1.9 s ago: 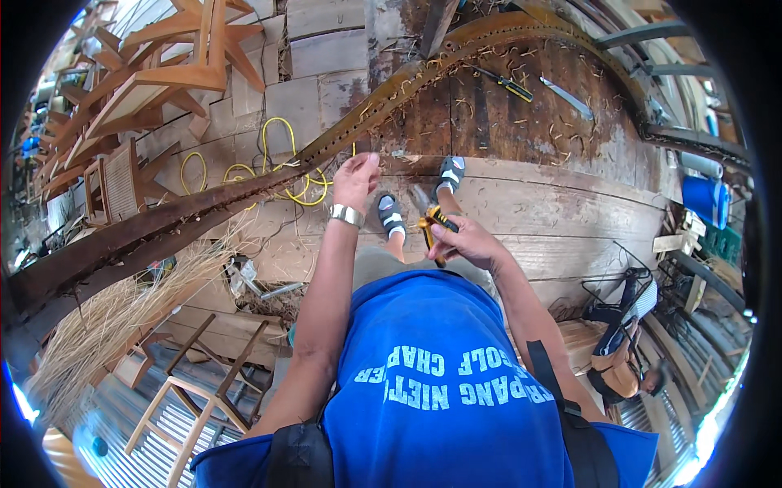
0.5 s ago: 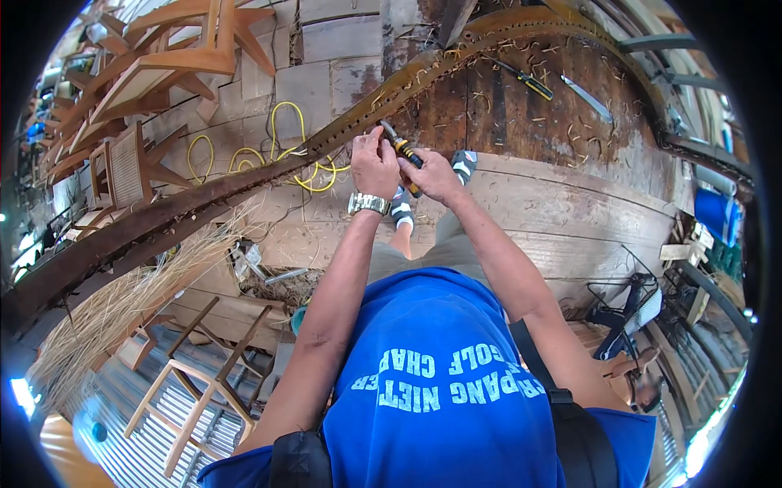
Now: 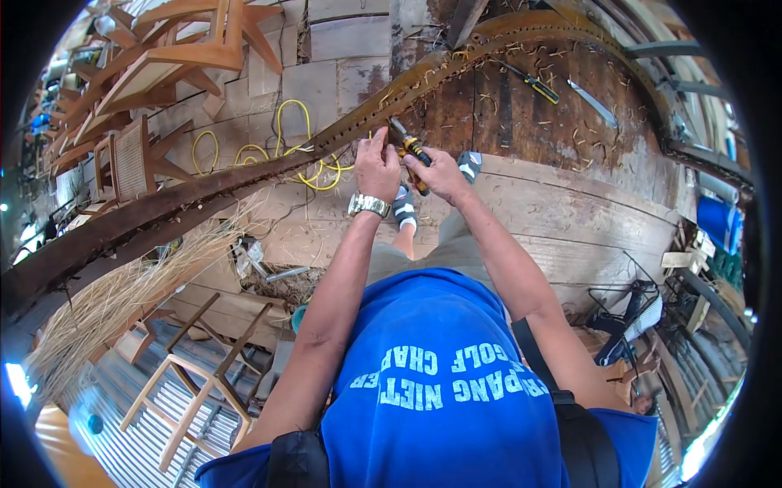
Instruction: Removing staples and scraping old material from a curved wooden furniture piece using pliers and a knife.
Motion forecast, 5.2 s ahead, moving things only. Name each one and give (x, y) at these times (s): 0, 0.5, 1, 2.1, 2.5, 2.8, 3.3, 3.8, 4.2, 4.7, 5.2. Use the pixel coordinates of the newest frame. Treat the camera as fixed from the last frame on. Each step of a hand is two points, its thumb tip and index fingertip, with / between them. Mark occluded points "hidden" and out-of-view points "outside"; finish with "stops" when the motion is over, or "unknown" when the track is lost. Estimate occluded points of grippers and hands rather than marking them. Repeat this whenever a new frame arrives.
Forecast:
yellow and black pliers: (411, 146) (410, 147) (411, 145) (412, 187) (404, 152) (403, 150) (399, 207) (421, 204) (427, 202) (427, 174) (423, 153)
left hand: (389, 147)/(384, 129) (394, 148)/(388, 130) (374, 134)/(369, 120) (369, 103)/(368, 100) (360, 128)/(358, 115) (361, 139)/(363, 117) (365, 145)/(370, 124) (393, 165)/(389, 160) (363, 124)/(363, 111) (377, 123)/(378, 103) (374, 119)/(375, 102)
right hand: (405, 160)/(408, 165) (405, 160)/(411, 164) (402, 160)/(408, 169) (404, 200)/(410, 196) (397, 168)/(402, 162) (396, 165)/(400, 162) (394, 213)/(400, 216) (414, 213)/(411, 208) (419, 213)/(414, 208) (419, 186)/(414, 183) (411, 170)/(411, 167)

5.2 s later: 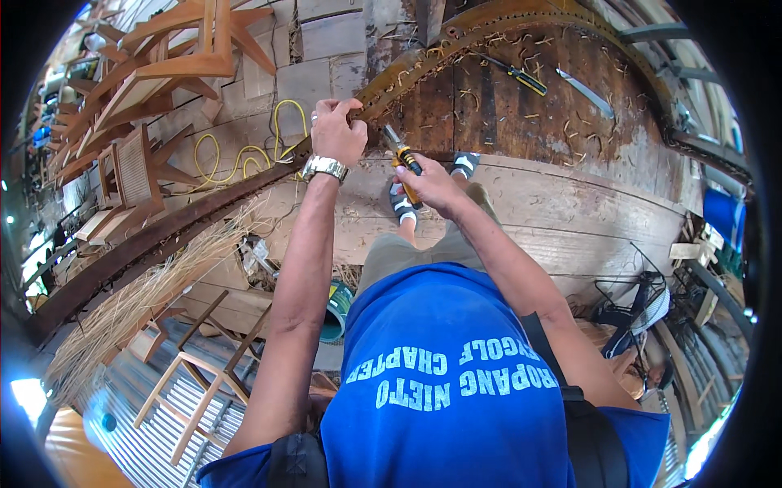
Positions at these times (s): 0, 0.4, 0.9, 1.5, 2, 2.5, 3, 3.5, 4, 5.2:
yellow and black pliers: (403, 155) (427, 145) (486, 114) stops
yellow and black screwdriver: (519, 76) (519, 76) (519, 76) (453, 65) (413, 57) (411, 56) (402, 58) (393, 55) (382, 74) (386, 82)
left hand: (355, 122)/(355, 105) (370, 124)/(356, 116) (363, 238)/(337, 229) (209, 221)/(173, 239) (258, 185)/(216, 180) (261, 186)/(222, 183) (262, 186)/(224, 185) (262, 190)/(242, 191) (275, 185)/(237, 188) (291, 184)/(288, 191)
right hand: (395, 171)/(396, 167) (422, 162)/(431, 141) (518, 91)/(529, 73) (465, 64)/(474, 45) (399, 54)/(421, 40) (401, 52)/(421, 38) (394, 51)/(411, 33) (377, 61)/(395, 39) (387, 77)/(388, 70) (374, 91)/(375, 75)

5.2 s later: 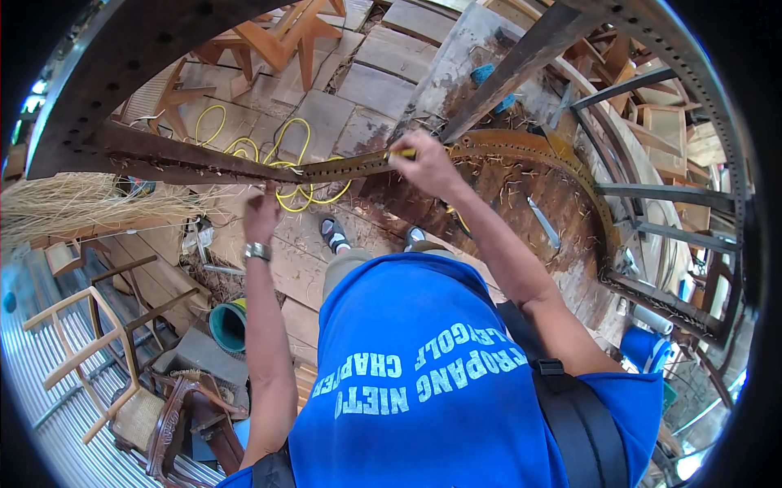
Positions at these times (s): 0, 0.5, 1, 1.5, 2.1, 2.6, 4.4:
yellow and black screwdriver: (401, 154) (415, 111) (410, 125) (400, 123) (367, 125) (361, 124) (356, 119)
left hand: (283, 192)/(276, 196) (311, 201)/(289, 198) (257, 191)/(215, 169) (259, 187)/(228, 168) (258, 178)/(234, 165) (260, 174)/(241, 153) (266, 164)/(246, 154)
right hand: (390, 156)/(397, 146) (431, 87)/(420, 97) (417, 95)/(412, 116) (391, 95)/(390, 114) (344, 131)/(361, 134) (343, 128)/(359, 129) (347, 133)/(356, 123)

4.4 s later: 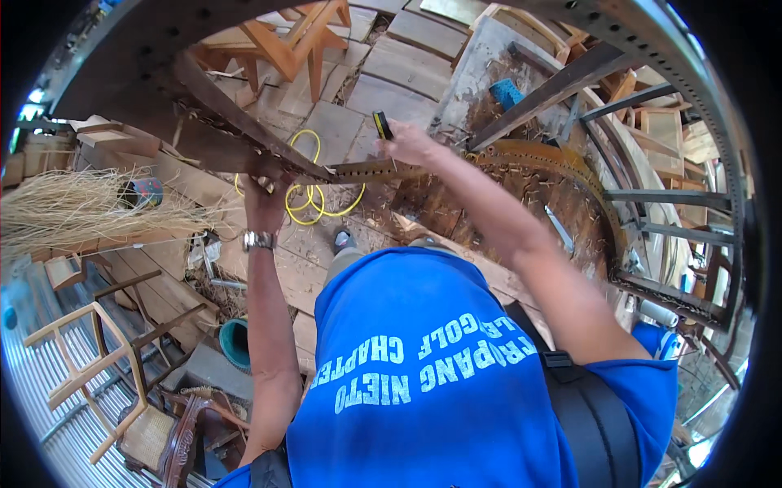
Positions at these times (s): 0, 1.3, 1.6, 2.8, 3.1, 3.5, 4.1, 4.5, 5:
yellow and black screwdriver: (385, 131) (455, 138) (473, 179) (440, 148) (433, 144) (387, 131) (429, 106) (465, 143) (437, 138)
left hand: (296, 174)/(271, 164) (401, 170)/(401, 164) (399, 167)/(392, 164) (384, 195)/(377, 182) (382, 195)/(376, 182) (386, 194)/(378, 182) (398, 185)/(398, 184) (399, 180)/(398, 180) (399, 187)/(396, 192)
right hand: (377, 144)/(385, 134) (442, 136)/(445, 141) (463, 178)/(473, 181) (430, 144)/(434, 148) (420, 145)/(431, 139) (386, 139)/(390, 127) (424, 107)/(435, 105) (450, 142)/(457, 141) (425, 139)/(435, 136)

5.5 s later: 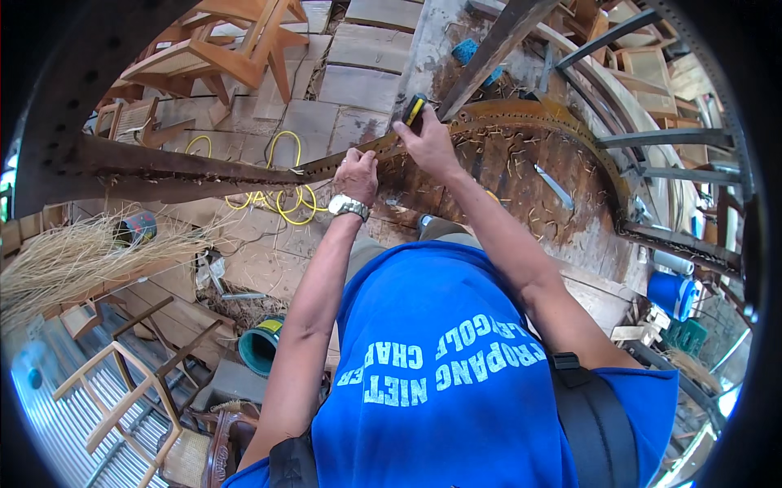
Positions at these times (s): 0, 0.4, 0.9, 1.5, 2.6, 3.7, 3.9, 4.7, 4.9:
yellow and black pliers: (492, 196) (492, 196) (496, 182) (468, 185) (387, 167) (416, 213) (412, 189) (442, 183) (446, 175)
yellow and black screwdriver: (411, 118) (491, 162) (496, 150) stops
left hand: (376, 161)/(373, 156) (370, 155)/(369, 154) (342, 135)/(338, 132) (369, 161)/(373, 155) (373, 175)/(354, 155) (385, 144)/(386, 142) (381, 145)/(379, 139) (398, 161)/(401, 151) (404, 170)/(405, 161)
right hand: (398, 125)/(410, 116) (494, 169)/(496, 154) (463, 196)/(476, 176) (451, 194)/(452, 202) (375, 187)/(366, 190) (398, 218)/(394, 217) (383, 200)/(383, 205) (406, 204)/(407, 209) (409, 198)/(409, 203)

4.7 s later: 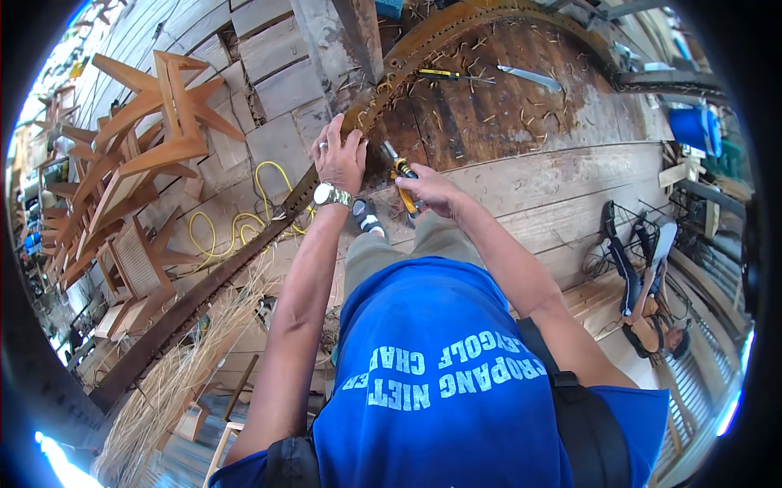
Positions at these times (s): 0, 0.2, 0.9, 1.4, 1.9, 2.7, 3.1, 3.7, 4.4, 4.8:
yellow and black pliers: (401, 168) (398, 161) (408, 131) (405, 129) (404, 129) (405, 130) (402, 130) (487, 231) (416, 148) (402, 134)
left hand: (362, 145)/(357, 134) (372, 150)/(367, 141) (379, 130)/(383, 107) (373, 133)/(382, 113) (368, 121)/(368, 108) (357, 91)/(348, 101) (355, 94)/(343, 107) (351, 97)/(340, 110) (367, 114)/(344, 102) (376, 120)/(344, 101)
right hand: (394, 180)/(399, 181) (393, 172)/(398, 174) (406, 145)/(410, 146) (407, 146)/(408, 144) (407, 147)/(412, 136) (405, 145)/(414, 141) (397, 140)/(413, 138) (482, 234)/(482, 240) (415, 161)/(415, 165) (401, 147)/(407, 149)

